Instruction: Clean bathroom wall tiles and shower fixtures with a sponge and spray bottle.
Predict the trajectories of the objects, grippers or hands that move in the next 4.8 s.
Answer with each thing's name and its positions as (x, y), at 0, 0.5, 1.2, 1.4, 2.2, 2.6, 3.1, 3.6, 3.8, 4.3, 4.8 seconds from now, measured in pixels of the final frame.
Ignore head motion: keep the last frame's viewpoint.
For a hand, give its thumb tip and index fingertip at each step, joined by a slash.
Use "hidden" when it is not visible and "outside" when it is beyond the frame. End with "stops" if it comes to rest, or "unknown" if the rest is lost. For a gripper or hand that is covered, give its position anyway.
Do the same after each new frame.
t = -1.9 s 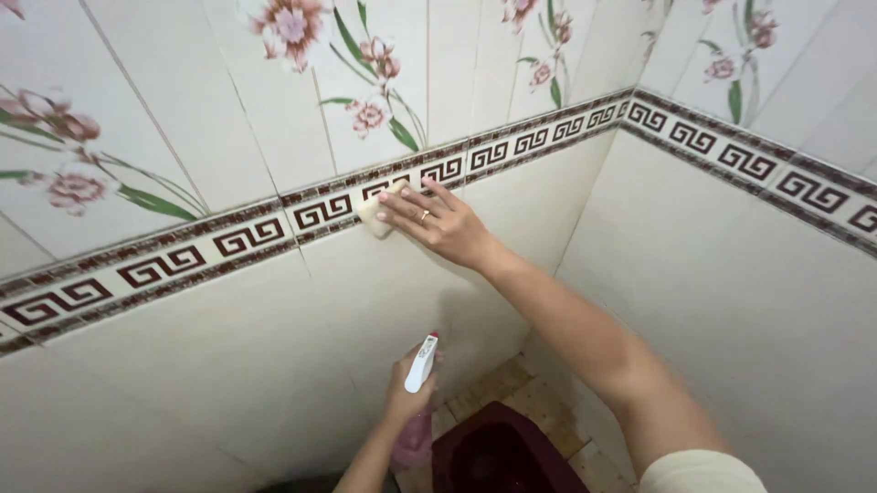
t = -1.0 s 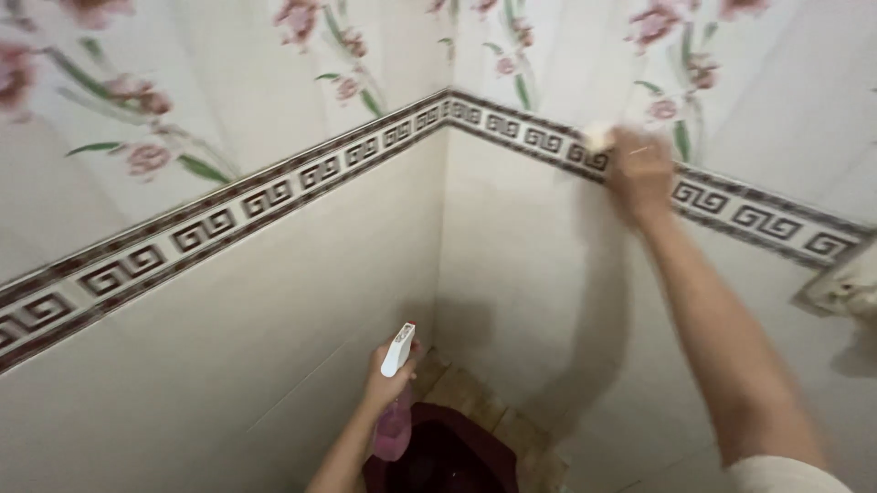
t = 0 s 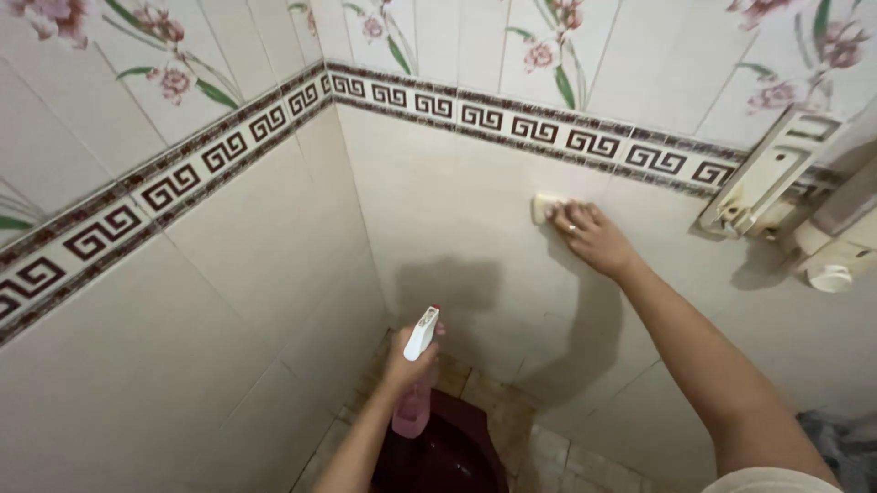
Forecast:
pale yellow sponge: (547, 210) (551, 240) (557, 278) (586, 260) (519, 257) (590, 295) (651, 170) (658, 79) (617, 110) (548, 164) (603, 209)
pink spray bottle with white trigger: (415, 379) (402, 388) (424, 439) (425, 447) (396, 486) outside (435, 394) (470, 324) (437, 314) (420, 337) (480, 409)
left hand: (434, 344)/(439, 324) (419, 351)/(421, 326) (447, 396)/(445, 385) (445, 406)/(440, 378) (409, 443)/(403, 416) (371, 458)/(367, 434) (454, 354)/(447, 338) (495, 288)/(500, 273) (461, 279)/(465, 262) (440, 297)/(440, 281) (488, 358)/(486, 340)
right hand: (579, 225)/(551, 203) (701, 66)/(690, 53) (580, 300)/(547, 281) (617, 290)/(585, 265) (545, 281)/(519, 265) (592, 321)/(584, 294) (603, 213)/(641, 178) (631, 132)/(660, 71) (589, 92)/(625, 23) (557, 200)/(536, 167) (611, 248)/(594, 212)

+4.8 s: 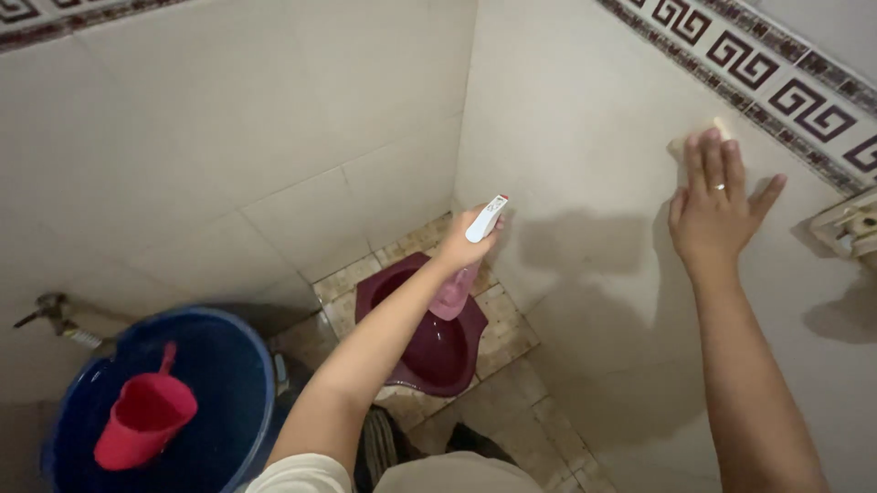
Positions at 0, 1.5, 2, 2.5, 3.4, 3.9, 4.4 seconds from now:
pale yellow sponge: (703, 141) (767, 133) (749, 51) outside outside outside outside
pink spray bottle with white trigger: (463, 266) (368, 286) (428, 213) (510, 61) outside outside outside
left hand: (494, 231)/(502, 216) (398, 257)/(412, 239) (462, 184)/(474, 172) (558, 26)/outside outside outside outside
right hand: (683, 190)/(690, 139) (731, 190)/(775, 127) (725, 102)/(760, 46) (746, 46)/outside (785, 68)/outside (824, 61)/outside outside

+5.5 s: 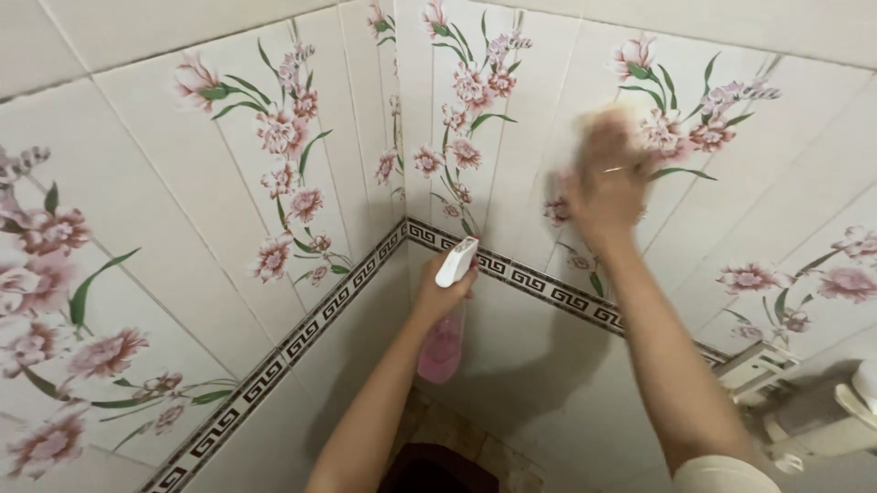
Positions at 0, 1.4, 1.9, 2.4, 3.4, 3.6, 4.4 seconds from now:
pale yellow sponge: (608, 122) (545, 225) (699, 97) (492, 203) (457, 221) (471, 186) (428, 170)
pink spray bottle with white trigger: (444, 320) (477, 311) (396, 319) (342, 312) (344, 320) (343, 323) (362, 322)
left hand: (474, 271)/(476, 258) (470, 260)/(472, 247) (419, 260)/(415, 239) (367, 254)/(354, 236) (363, 263)/(348, 244) (364, 263)/(351, 245) (383, 264)/(372, 248)
right hand: (568, 176)/(600, 128) (559, 266)/(540, 229) (628, 161)/(674, 107) (500, 244)/(480, 206) (460, 264)/(444, 226) (489, 214)/(473, 193) (437, 224)/(422, 184)

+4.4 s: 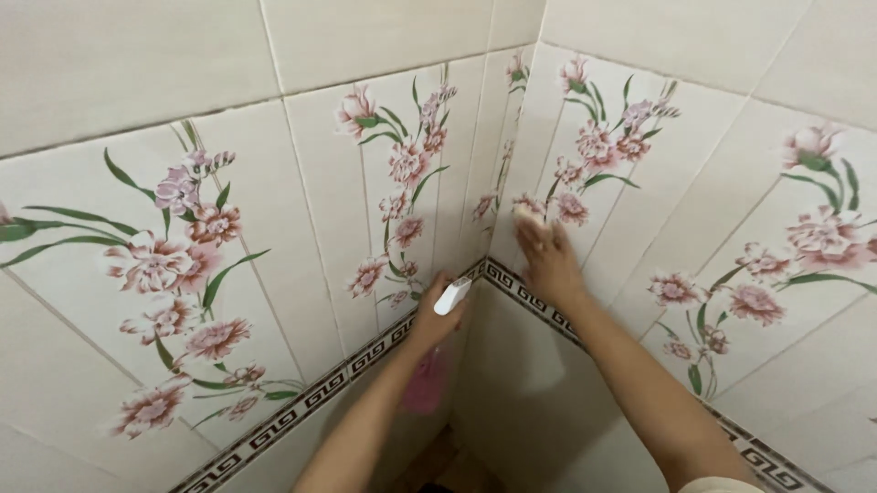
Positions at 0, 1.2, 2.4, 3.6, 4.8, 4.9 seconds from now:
pale yellow sponge: (529, 215) (505, 241) (627, 123) (702, 191) (784, 163) (792, 159)
pink spray bottle with white trigger: (433, 353) (420, 341) (483, 360) (514, 396) (559, 422) (556, 428)
left hand: (465, 300)/(458, 282) (452, 294)/(444, 277) (525, 316)/(521, 297) (560, 353)/(555, 332) (612, 384)/(607, 354) (612, 389)/(607, 359)
right hand: (526, 271)/(520, 228) (506, 279)/(498, 244) (615, 180)/(617, 128) (705, 241)/(693, 198) unknown

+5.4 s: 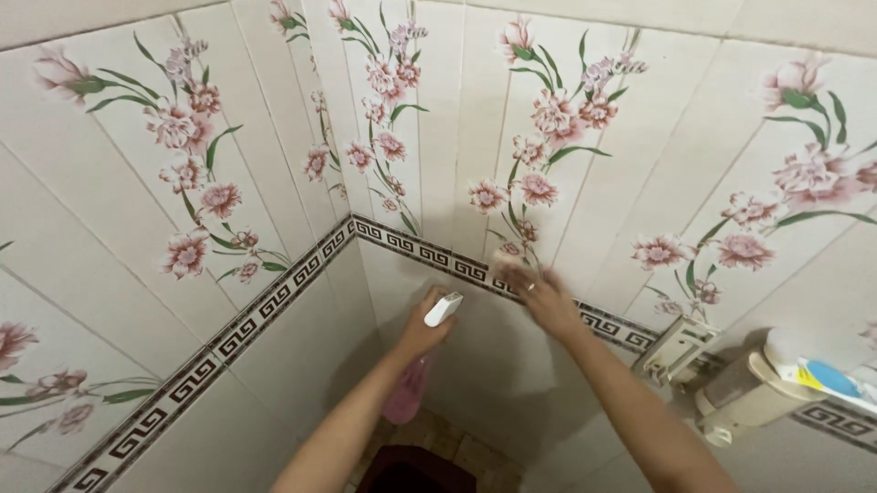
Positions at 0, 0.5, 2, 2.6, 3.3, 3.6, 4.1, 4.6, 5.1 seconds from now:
pale yellow sponge: (508, 262) (684, 48) (573, 304) (588, 299) (604, 284) (620, 253) (676, 125) (689, 143) (831, 95)
pink spray bottle with white trigger: (415, 364) (459, 362) (532, 370) (549, 360) (662, 356) (678, 354) stops
left hand: (456, 316)/(451, 298) (500, 318)/(495, 299) (564, 329)/(565, 309) (585, 336)/(584, 304) (613, 316)/(600, 284) (614, 278)/(619, 254) (639, 153)/(687, 121) (640, 178)/(683, 145) (760, 157)/(828, 114)
right hand: (529, 296)/(502, 268) (669, 117)/(682, 56) (557, 349)/(563, 314) (532, 373)/(584, 334) (651, 330)/(674, 323) (671, 332)/(690, 319) (670, 329)/(688, 324) (665, 329)/(687, 321) (661, 331)/(687, 320)

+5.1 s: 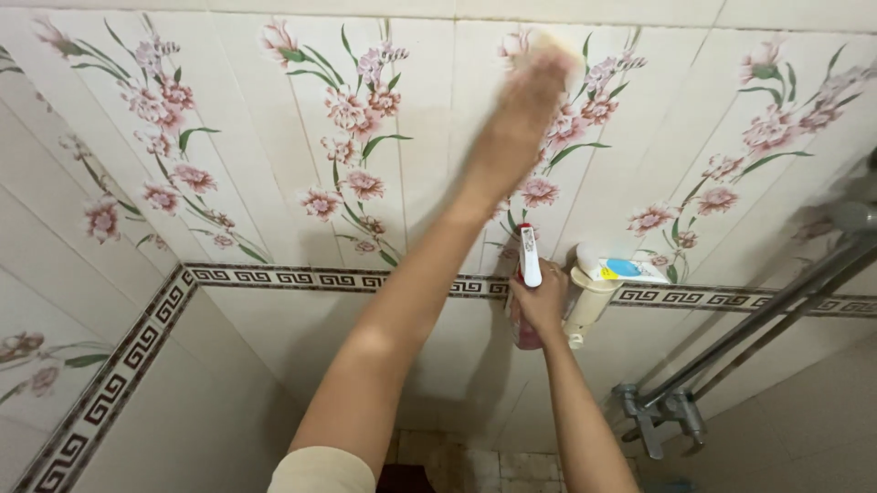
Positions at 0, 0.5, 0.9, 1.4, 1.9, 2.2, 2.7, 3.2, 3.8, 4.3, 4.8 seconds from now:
pale yellow sponge: (554, 55) (611, 68) (657, 78) (714, 91) (491, 0) (613, 45) (561, 96) (373, 124) (615, 162) (491, 86) (410, 135)
pink spray bottle with white trigger: (528, 293) (531, 291) (530, 292) (535, 302) (524, 308) (535, 318) (548, 318) (552, 313) (555, 323) stops
left hand: (527, 115)/(556, 71) (544, 38)/outside outside (657, 124)/(722, 92) (513, 73)/(512, 11) (596, 114)/(619, 49) (530, 143)/(556, 99) (412, 172)/(387, 127) (596, 214)/(631, 173) (497, 151)/(508, 101) (438, 188)/(416, 149)
right hand: (511, 280)/(527, 263) (516, 280)/(529, 267) (514, 278)/(528, 264) (519, 281)/(528, 269) (506, 299)/(514, 284) (526, 301)/(539, 289) (539, 300)/(552, 282) (543, 294)/(560, 279) (546, 306)/(574, 270) stops

